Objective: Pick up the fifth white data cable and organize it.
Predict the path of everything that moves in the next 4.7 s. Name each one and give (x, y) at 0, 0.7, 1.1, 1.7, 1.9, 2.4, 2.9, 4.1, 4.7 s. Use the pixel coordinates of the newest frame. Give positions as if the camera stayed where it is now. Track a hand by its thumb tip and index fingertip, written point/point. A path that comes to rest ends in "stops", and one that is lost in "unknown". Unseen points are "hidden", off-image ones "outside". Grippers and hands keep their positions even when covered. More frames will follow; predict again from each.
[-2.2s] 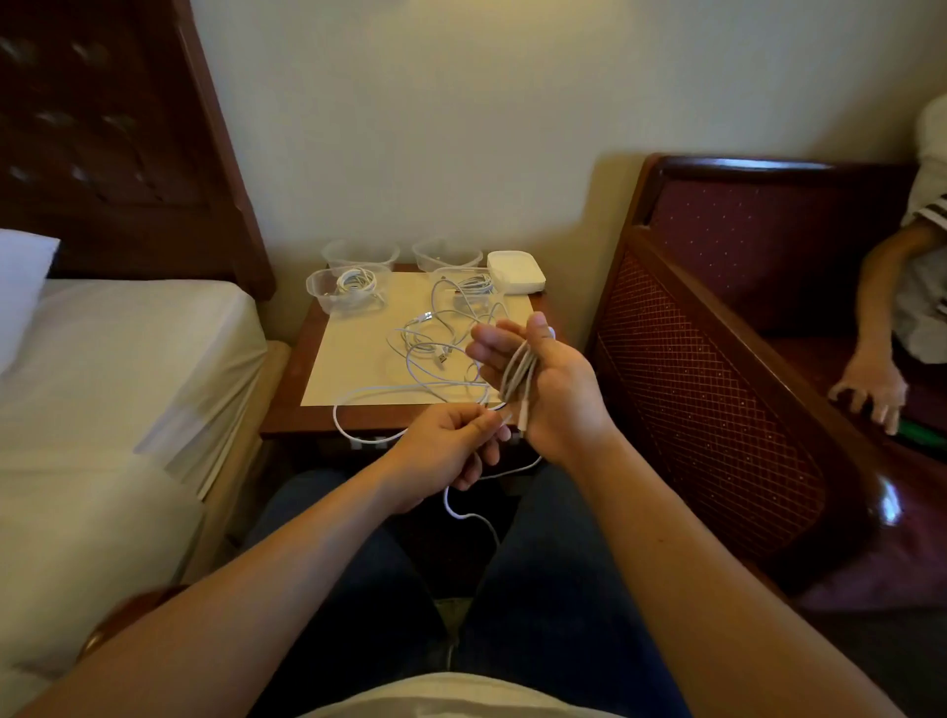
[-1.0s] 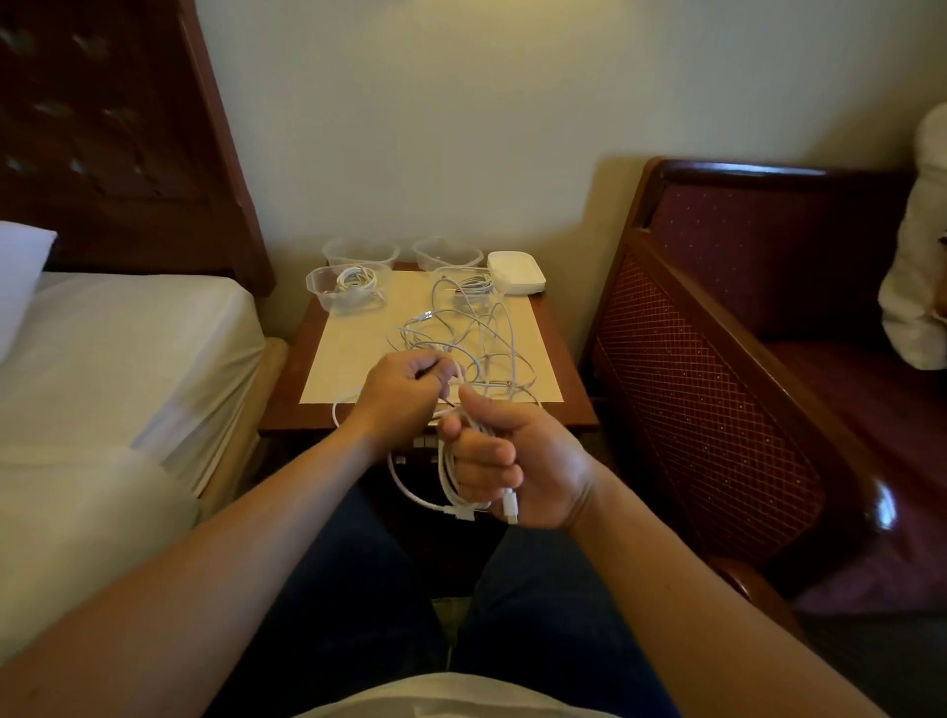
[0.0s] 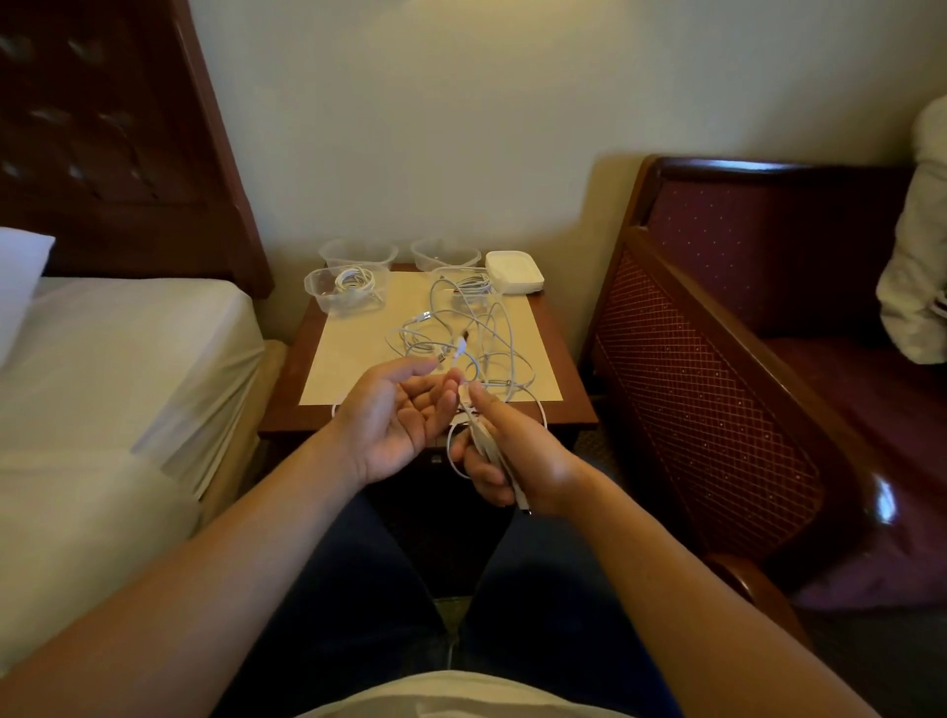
white data cable: (481, 438) (472, 443) (468, 439) (464, 423) (468, 424) (461, 408) (449, 404) (457, 403) (453, 391)
left hand: (445, 366)/(466, 376) (476, 388)/(489, 415) (451, 382)/(460, 399) (443, 382)/(451, 394) (440, 385)/(456, 396) (436, 365)/(447, 386) (422, 357)/(438, 378) (444, 356)/(446, 370) (441, 350)/(453, 356)
right hand: (467, 383)/(453, 443) (479, 377)/(469, 421) (467, 371)/(452, 407) (468, 414)/(478, 401) (462, 417)/(482, 404) (471, 431)/(455, 417) (467, 428)/(454, 384) (482, 429)/(455, 420) (473, 379)/(463, 368)

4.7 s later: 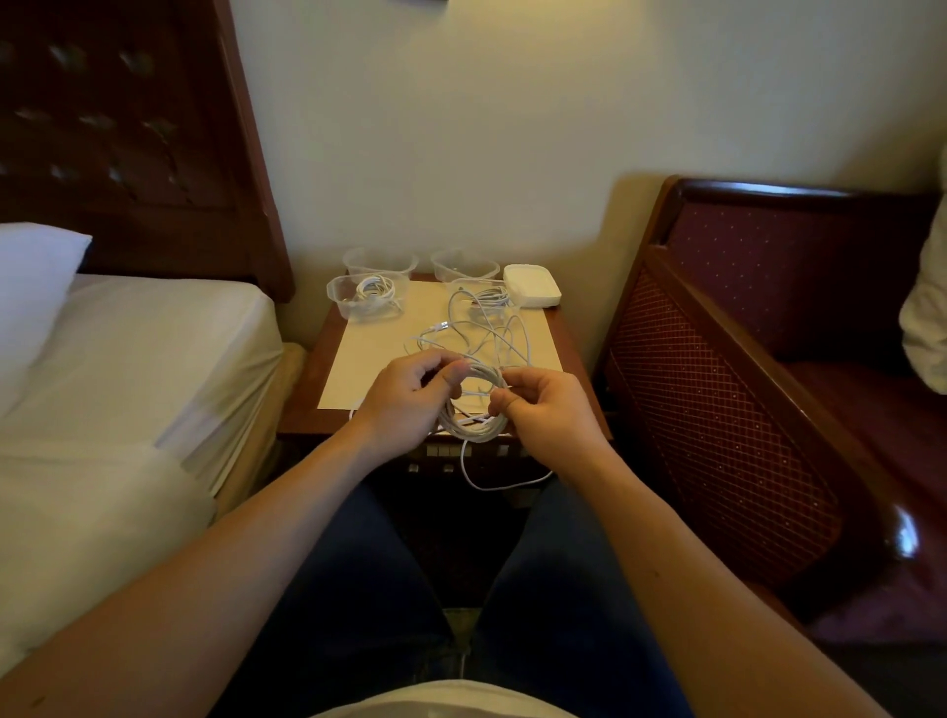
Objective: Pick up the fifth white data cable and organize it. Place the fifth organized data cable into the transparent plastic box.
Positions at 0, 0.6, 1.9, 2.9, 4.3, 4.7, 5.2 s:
white data cable: (473, 403) (472, 431) (465, 415) (448, 337) (471, 270) (466, 254) (458, 271)
left hand: (464, 361)/(475, 368) (454, 400)/(461, 391) (446, 394)/(455, 403) (423, 320)/(435, 326) (420, 336)/(408, 317) stops
right hand: (494, 391)/(484, 380) (495, 425)/(474, 414) (475, 401)/(468, 411) (468, 327)/(460, 338) (487, 265)/(481, 269) (480, 247)/(475, 251) (469, 270)/(471, 270)

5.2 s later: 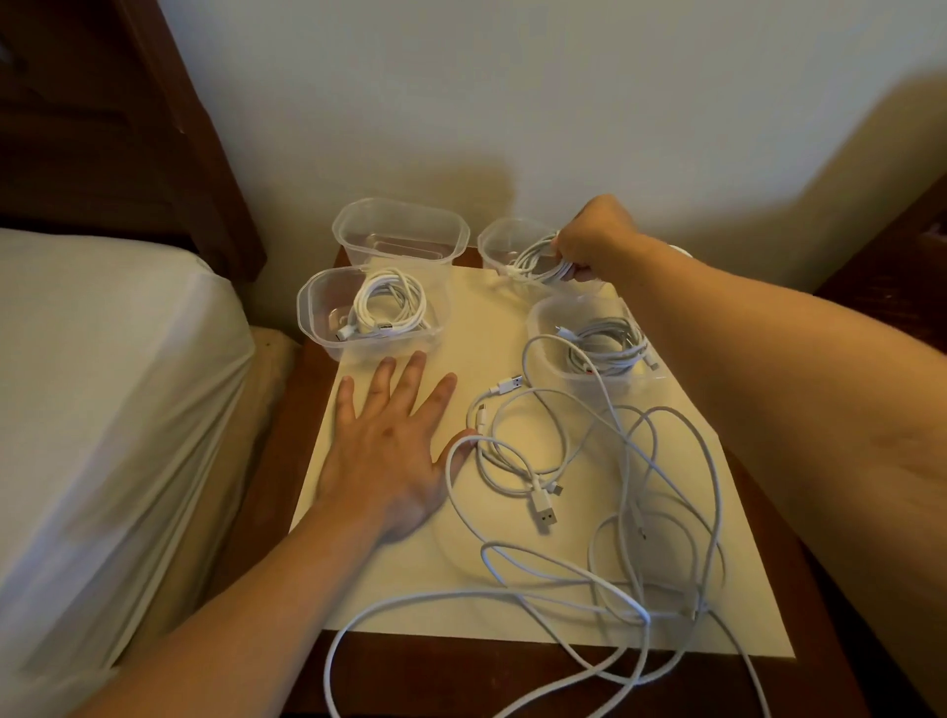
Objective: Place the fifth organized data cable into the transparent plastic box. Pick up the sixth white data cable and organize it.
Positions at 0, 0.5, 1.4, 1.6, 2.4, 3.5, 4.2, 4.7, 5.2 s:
white data cable: (540, 261) (525, 261) (516, 267) (521, 270) (528, 284) stops
white data cable: (511, 595) (511, 595) (511, 595) (511, 595) (511, 595) (511, 595) (511, 595) (437, 604) (273, 476)
thin tangled white cable: (651, 503) (651, 503) (651, 503) (651, 503) (651, 503) (651, 503) (651, 503) (651, 503) (622, 524)
left hand: (471, 429)/(448, 366) (472, 427)/(449, 365) (472, 426)/(448, 367) (470, 430)/(447, 375) (431, 482)/(440, 440) (741, 712)/(644, 586) (714, 704)/(684, 634) (638, 649)/(626, 641) (95, 572)/(149, 552)
right hand: (560, 258)/(564, 261) (538, 249)/(550, 248) (534, 262)/(553, 248) (533, 248)/(559, 246) (699, 534)/(715, 506) (782, 654)/(741, 581) (752, 698)/(698, 610) (717, 697)/(685, 601) (703, 664)/(698, 605)

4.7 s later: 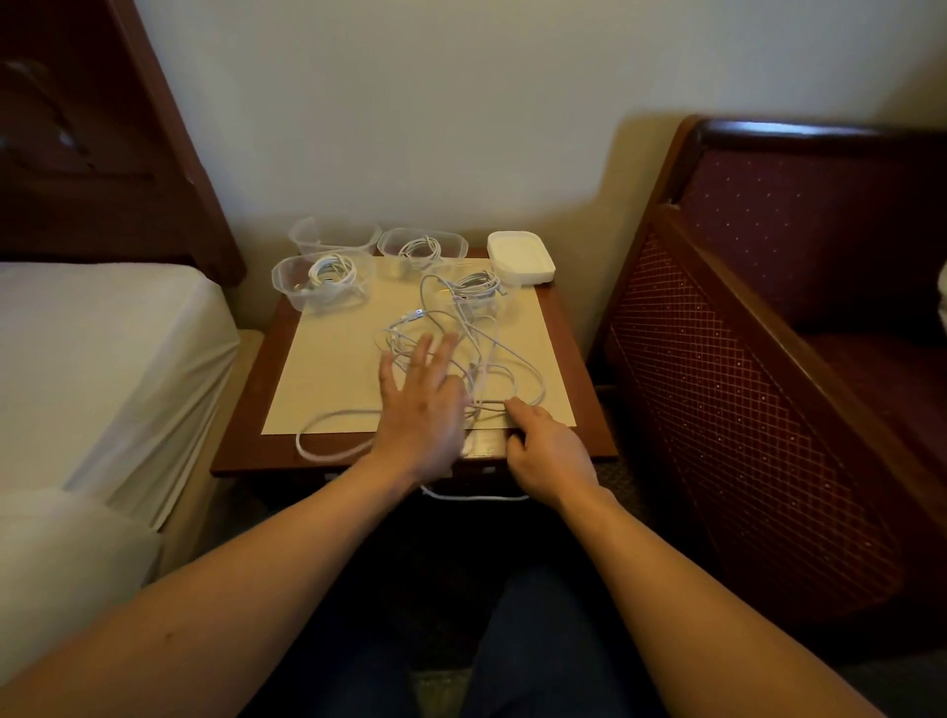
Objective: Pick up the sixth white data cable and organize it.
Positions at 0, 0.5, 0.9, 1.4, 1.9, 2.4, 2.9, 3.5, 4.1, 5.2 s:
white data cable: (363, 415) (262, 327) (308, 343) (296, 362) (234, 353) (391, 438) (412, 434) (376, 420) (367, 380) (234, 269)
thin tangled white cable: (500, 370) (481, 380) (467, 368) (477, 370) (477, 390) (477, 364) (487, 370) (479, 367) (475, 378) (440, 392)
left hand: (460, 396)/(460, 403) (200, 305)/(218, 302) (278, 317)/(293, 321) (276, 325)/(296, 330) (185, 315)/(213, 312) (402, 446)/(388, 438) (397, 467)/(408, 422) (381, 421)/(368, 361) (350, 381)/(359, 336) (153, 220)/(187, 225)
right hand: (517, 434)/(505, 398) (513, 423)/(519, 407) (508, 403)/(519, 361) (435, 423)/(429, 410) (538, 402)/(525, 397) (443, 444)/(446, 376) (436, 474)/(457, 384) (491, 402)/(496, 402) (494, 379)/(489, 388) (482, 408)/(492, 353)

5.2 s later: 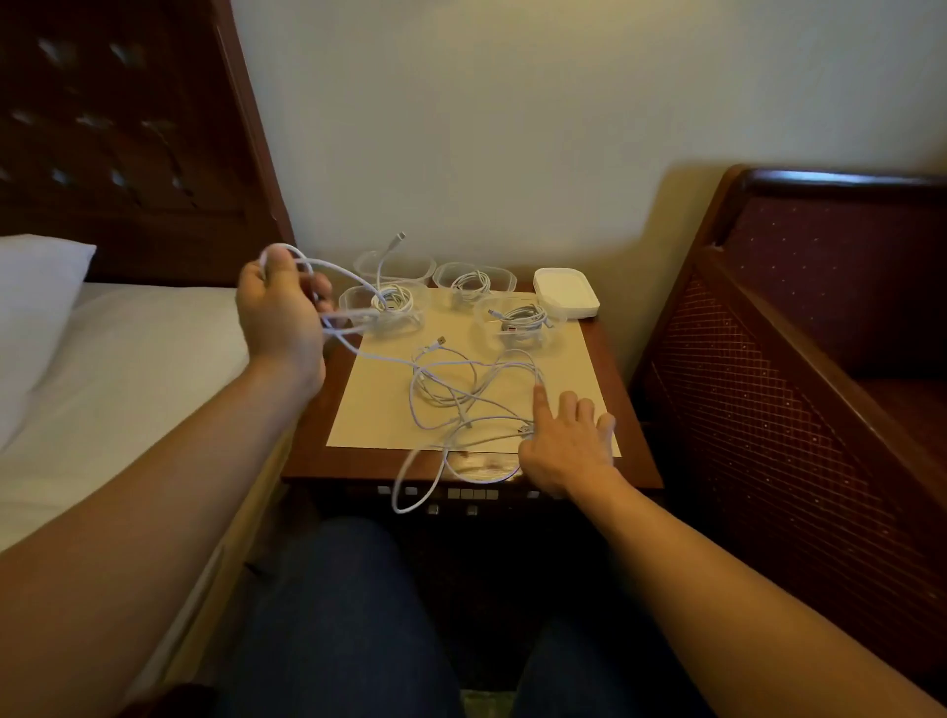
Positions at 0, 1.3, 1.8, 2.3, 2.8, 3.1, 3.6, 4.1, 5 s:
white data cable: (323, 296) (385, 345) (338, 315) (368, 320) (393, 363) (425, 394) (434, 521) (473, 550) (549, 532)
thin tangled white cable: (491, 415) (487, 400) (496, 402) (512, 398) (521, 417) (560, 466) stops
left hand: (273, 254)/(297, 259) (397, 348)/(402, 353) (340, 312)/(347, 316) (376, 327)/(384, 322) (403, 363)/(415, 356) (439, 396)/(449, 392) (439, 486)/(451, 509) (515, 472)/(537, 489) (529, 541)/(532, 541)
right hand: (532, 432)/(542, 381) (523, 405)/(541, 364) (492, 431)/(497, 406) (521, 445)/(512, 398) (523, 469)/(518, 414) (486, 453)/(471, 403) (537, 433)/(529, 493) (525, 473)/(493, 514) (571, 427)/(541, 417)

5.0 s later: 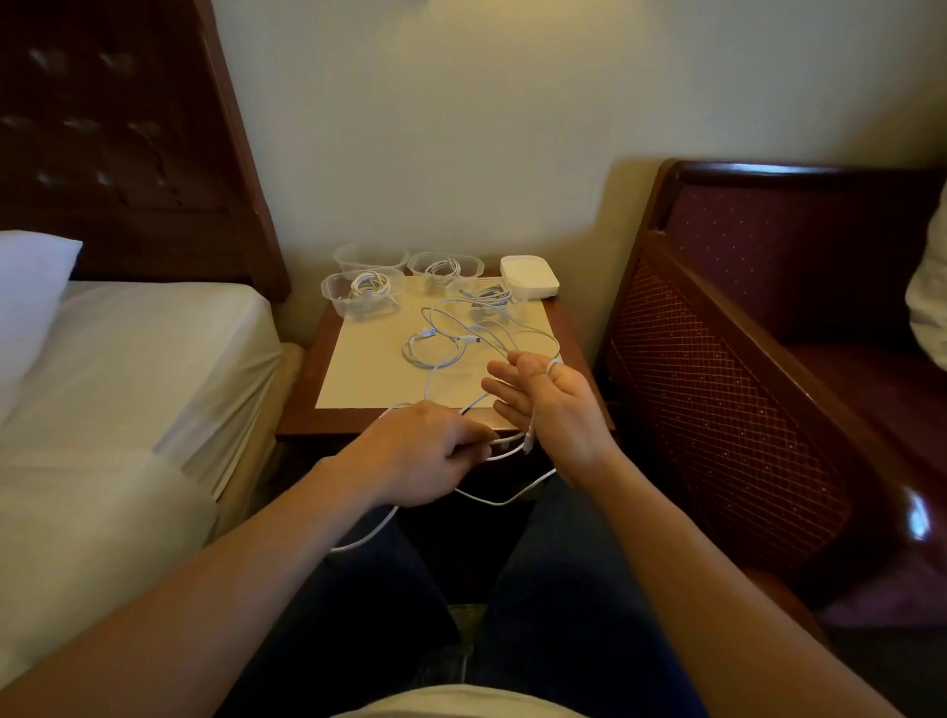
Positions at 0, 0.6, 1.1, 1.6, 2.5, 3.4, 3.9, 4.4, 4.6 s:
white data cable: (511, 441) (475, 470) (513, 428) (473, 440) (530, 375) (471, 440) (473, 438) (475, 445) (474, 454)
left hand: (493, 446)/(497, 451) (467, 387)/(480, 403) (497, 455)/(513, 461) (462, 408)/(481, 408) (505, 417)/(514, 418) (456, 386)/(465, 398) (474, 391)/(489, 408) (471, 398)/(483, 421) (474, 394)/(486, 434)
right hand: (524, 354)/(502, 353) (488, 376)/(476, 405) (521, 364)/(495, 367) (480, 399)/(476, 475) (545, 321)/(512, 321) (489, 379)/(483, 422) (498, 373)/(487, 416) (488, 389)/(477, 425) (490, 390)/(478, 434)

